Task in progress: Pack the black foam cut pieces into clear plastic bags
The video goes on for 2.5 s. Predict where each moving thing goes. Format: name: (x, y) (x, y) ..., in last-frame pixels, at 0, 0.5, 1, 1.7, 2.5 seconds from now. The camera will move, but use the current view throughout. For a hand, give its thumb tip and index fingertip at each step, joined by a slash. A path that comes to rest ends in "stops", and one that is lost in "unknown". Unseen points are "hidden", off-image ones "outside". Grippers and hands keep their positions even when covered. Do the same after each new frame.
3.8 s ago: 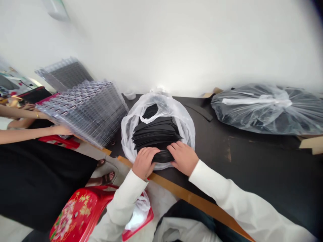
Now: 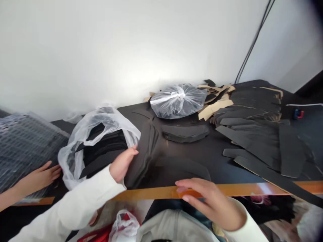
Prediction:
stack of black foam pieces: (185, 133) (185, 133) (185, 133) (190, 144) (188, 145)
stack of black foam pieces: (144, 153) (161, 155) (147, 167) (143, 171) (137, 175)
left hand: (139, 152)/(146, 145) (158, 153)/(157, 147) (141, 165)/(146, 156) unknown

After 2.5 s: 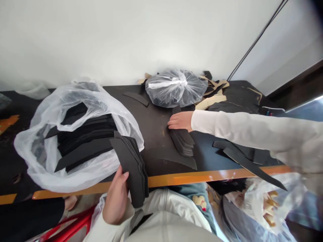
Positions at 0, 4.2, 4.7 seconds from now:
stack of black foam pieces: (182, 136) (178, 106) (178, 106)
stack of black foam pieces: (132, 166) (181, 116) (181, 116)
thick stack of black foam pieces: (87, 148) (102, 153) (99, 147)
left hand: (129, 170)/(129, 157) (87, 170)/(88, 144) (82, 154)/(81, 139)

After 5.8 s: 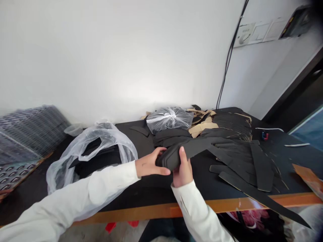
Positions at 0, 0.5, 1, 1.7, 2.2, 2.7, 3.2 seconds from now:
thick stack of black foam pieces: (179, 153) (175, 137) (174, 134) (173, 147) (174, 143) (175, 142) (178, 149)
right hand: (181, 146)/(181, 144) (184, 134)/(192, 123) (177, 137)/(174, 127) (177, 157)/(174, 139) (171, 158)/(173, 137) unknown

